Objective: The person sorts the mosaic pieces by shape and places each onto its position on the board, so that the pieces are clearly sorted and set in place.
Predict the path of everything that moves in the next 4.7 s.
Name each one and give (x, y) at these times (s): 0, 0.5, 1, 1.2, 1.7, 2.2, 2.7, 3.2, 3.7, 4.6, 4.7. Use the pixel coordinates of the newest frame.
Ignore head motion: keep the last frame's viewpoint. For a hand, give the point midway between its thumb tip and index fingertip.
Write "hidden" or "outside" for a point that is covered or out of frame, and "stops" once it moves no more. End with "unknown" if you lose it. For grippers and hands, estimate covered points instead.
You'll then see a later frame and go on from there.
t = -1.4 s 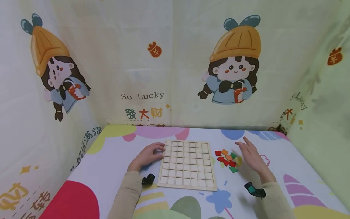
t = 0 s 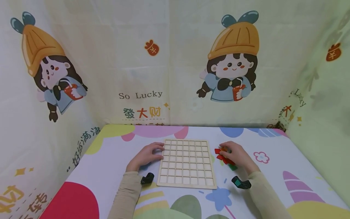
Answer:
red square tile: (217, 151) (215, 149) (215, 148) (215, 147) (215, 144) (209, 143) (200, 142) (191, 145) (183, 149) (180, 152) (179, 152)
right hand: (221, 151) (216, 150) (215, 149) (215, 149) (214, 146) (208, 144) (200, 143) (190, 145) (182, 150) (178, 154) (178, 154)

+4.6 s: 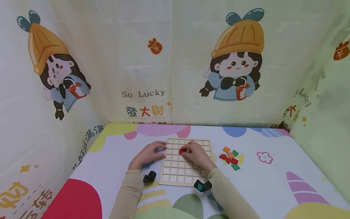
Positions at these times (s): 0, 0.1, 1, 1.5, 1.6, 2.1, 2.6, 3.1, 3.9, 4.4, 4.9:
right hand: (181, 153) (181, 153) (180, 153) (180, 153) (180, 153) (186, 151) (209, 149) (225, 150) (236, 159) (237, 162) (234, 159)

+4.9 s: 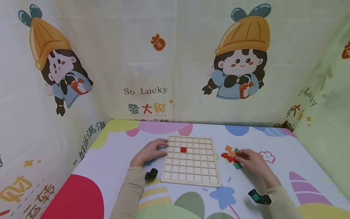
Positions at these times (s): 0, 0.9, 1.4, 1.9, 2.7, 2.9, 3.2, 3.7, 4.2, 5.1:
peach square tile: (232, 153) (231, 151) (230, 151) (230, 152) (231, 151) (230, 150) (229, 149) (226, 146) (220, 145) (209, 145)
right hand: (236, 158) (232, 155) (231, 154) (232, 154) (231, 153) (231, 152) (230, 150) (226, 147) (221, 146) (210, 146)

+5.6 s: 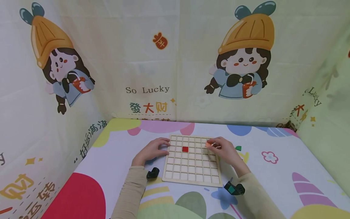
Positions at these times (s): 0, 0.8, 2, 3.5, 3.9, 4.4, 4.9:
peach square tile: (208, 145) (201, 144) (193, 149) stops
right hand: (208, 146) (201, 146) (192, 150) (191, 150) (191, 150) (191, 150) (197, 148)

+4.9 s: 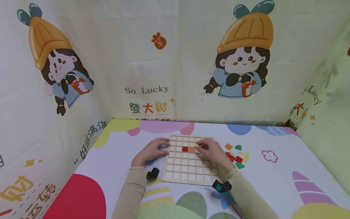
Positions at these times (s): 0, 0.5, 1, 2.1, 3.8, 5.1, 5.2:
right hand: (196, 148) (213, 146) (227, 146) (230, 149) (227, 148) stops

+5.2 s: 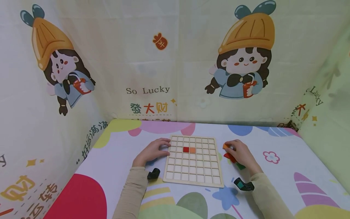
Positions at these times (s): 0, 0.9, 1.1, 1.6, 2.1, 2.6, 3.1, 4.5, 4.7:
orange square tile: (226, 147) (224, 145) (224, 144) (220, 144) (215, 146) (209, 147) (203, 149) (199, 150) (199, 150)
right hand: (227, 148) (224, 146) (224, 146) (220, 146) (216, 146) (209, 148) (202, 150) (199, 152) (199, 152)

